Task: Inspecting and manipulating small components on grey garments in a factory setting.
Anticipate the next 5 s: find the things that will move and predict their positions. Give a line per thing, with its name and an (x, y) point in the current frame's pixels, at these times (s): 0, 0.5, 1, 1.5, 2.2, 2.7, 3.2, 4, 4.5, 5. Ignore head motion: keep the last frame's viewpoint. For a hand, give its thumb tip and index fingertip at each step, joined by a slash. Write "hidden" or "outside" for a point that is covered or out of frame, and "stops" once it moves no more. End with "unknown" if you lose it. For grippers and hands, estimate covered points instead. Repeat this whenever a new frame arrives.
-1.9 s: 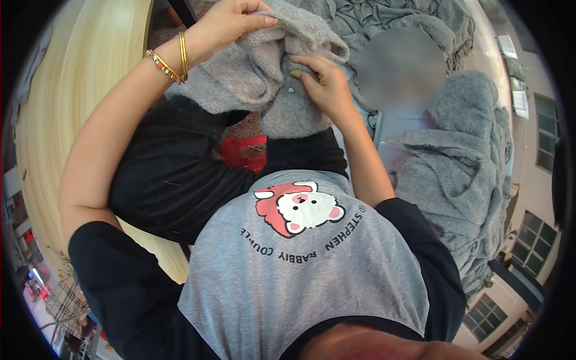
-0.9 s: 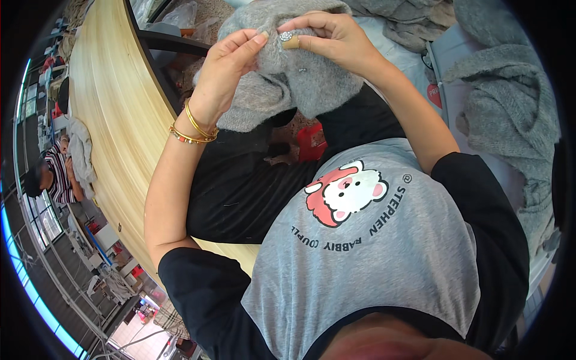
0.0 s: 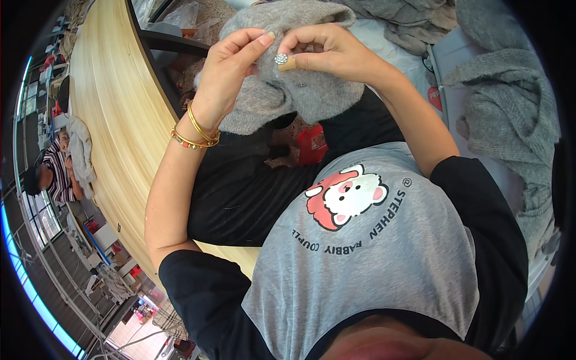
grey fuzzy knit cardigan: (288, 76) (278, 70) (282, 73) (285, 72) (287, 69) (284, 69) (284, 68) (278, 72) stops
left hand: (266, 38)/(273, 37) (236, 28)/(245, 28) (258, 36)/(267, 37) (257, 31)/(270, 28) (261, 40)/(275, 34) (269, 43)/(270, 32) (265, 44)/(262, 31) (265, 47)/(265, 38) (264, 49)/(265, 39) (258, 45)/(264, 39)
right hand: (290, 64)/(283, 59) (295, 65)/(288, 62) (292, 51)/(282, 46) (288, 65)/(283, 61) (301, 49)/(293, 43) (296, 39)/(294, 34) (285, 40)/(283, 38) (282, 43)/(271, 33) (284, 44)/(281, 38) (275, 45)/(275, 30)

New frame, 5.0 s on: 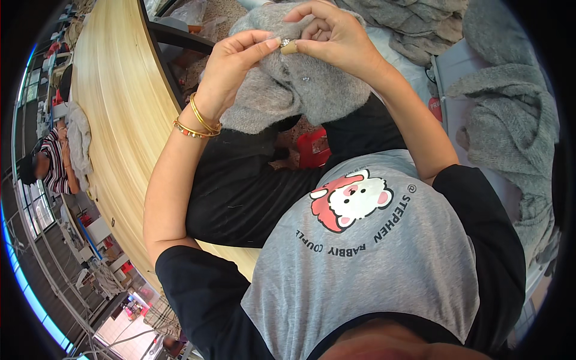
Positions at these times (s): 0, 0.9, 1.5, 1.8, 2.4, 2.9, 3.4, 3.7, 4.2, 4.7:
left hand: (274, 44)/(280, 38) (271, 33)/(274, 34) (281, 37)/(280, 38) (276, 35)/(280, 37) (269, 33)/(281, 28) (275, 34)/(281, 29) (274, 40)/(275, 27) (272, 39)/(271, 27) (267, 40)/(267, 28) (271, 46)/(272, 36)
right hand: (292, 45)/(292, 30) (294, 46)/(289, 38) (291, 54)/(286, 49) (296, 51)/(291, 46) (291, 49)/(285, 43) (299, 42)/(296, 36) (293, 36)/(293, 31) (291, 34)/(292, 28) (287, 34)/(284, 28) (287, 39)/(283, 36)

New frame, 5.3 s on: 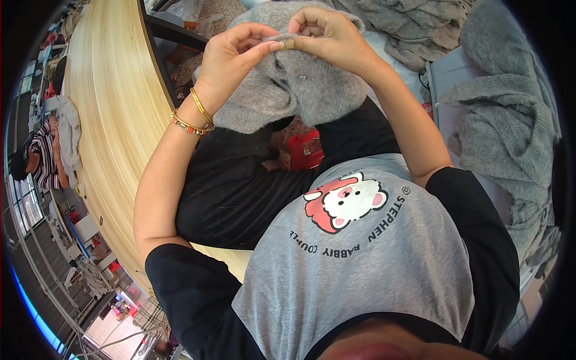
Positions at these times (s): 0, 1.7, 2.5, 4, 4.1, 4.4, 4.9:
grey fuzzy knit cardigan: (288, 74) (286, 75) (286, 73) (285, 82) (285, 82) (278, 80) (292, 77)
left hand: (275, 46)/(275, 37) (279, 51)/(281, 45) (268, 33)/(275, 34) (287, 39)/(286, 47) (286, 39)/(285, 46) (277, 35)/(285, 39) (307, 23)/(306, 24)
right hand: (288, 42)/(292, 38) (293, 56)/(289, 42) (299, 51)/(292, 40) (298, 57)/(292, 55) (298, 57)/(292, 55) (290, 54)/(284, 53) (319, 32)/(307, 26)

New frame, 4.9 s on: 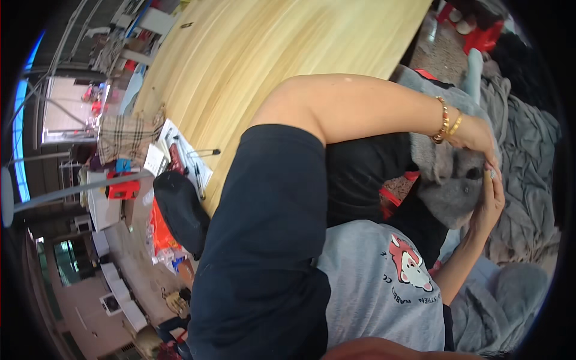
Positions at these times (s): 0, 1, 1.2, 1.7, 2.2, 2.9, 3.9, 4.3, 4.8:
grey fuzzy knit cardigan: (447, 164) (450, 167) (455, 173) (451, 171) (450, 172) (449, 165) (457, 165) stops
left hand: (494, 166)/(490, 163) (493, 151)/(484, 148) (501, 162)/(493, 157) (493, 167)/(488, 161) (488, 166)/(481, 157) (482, 168)/(476, 159) (483, 166)/(480, 164) stops
right hand: (488, 174)/(487, 162) (489, 161)/(487, 151) (495, 169)/(493, 158) (489, 166)/(486, 158) (483, 167)/(481, 158) (479, 170)/(478, 160) (480, 179)/(487, 170) (480, 178)/(486, 174) (483, 178)/(489, 175)

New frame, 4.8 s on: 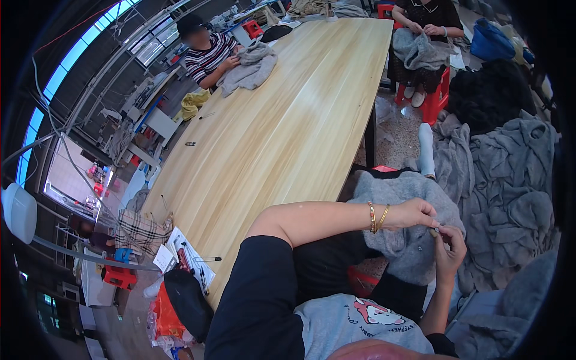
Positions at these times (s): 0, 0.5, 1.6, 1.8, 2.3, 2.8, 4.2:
left hand: (436, 226)/(434, 226) (435, 229)/(434, 220) (429, 230)/(429, 222) (429, 222)/(431, 218) (429, 221)/(429, 220) (432, 220)/(430, 218) (429, 212)/(429, 213)
right hand: (438, 234)/(441, 230) (439, 230)/(442, 226) (434, 229)/(440, 229) (435, 228)/(439, 225) (434, 229)/(438, 228) (435, 226)/(442, 218) (428, 234)/(429, 228)

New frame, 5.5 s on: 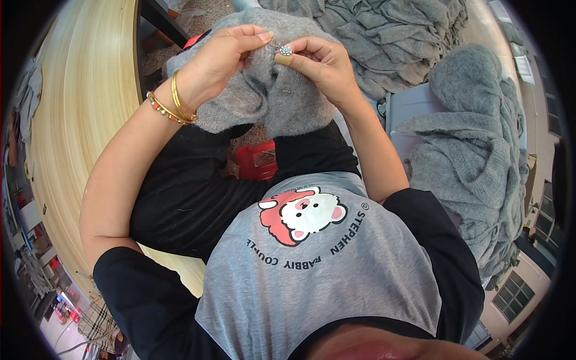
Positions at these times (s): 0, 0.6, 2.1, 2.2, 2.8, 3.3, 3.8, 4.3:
grey fuzzy knit cardigan: (268, 79) (268, 82) (263, 90) (262, 91) (262, 94) (262, 93) (263, 91) (266, 86)
left hand: (267, 38)/(271, 42) (265, 40)/(276, 41) (272, 53)/(273, 44) (272, 54)/(272, 43) (265, 56)/(266, 48) (264, 54)/(266, 53) (264, 58)/(266, 52) (265, 60)/(266, 52)

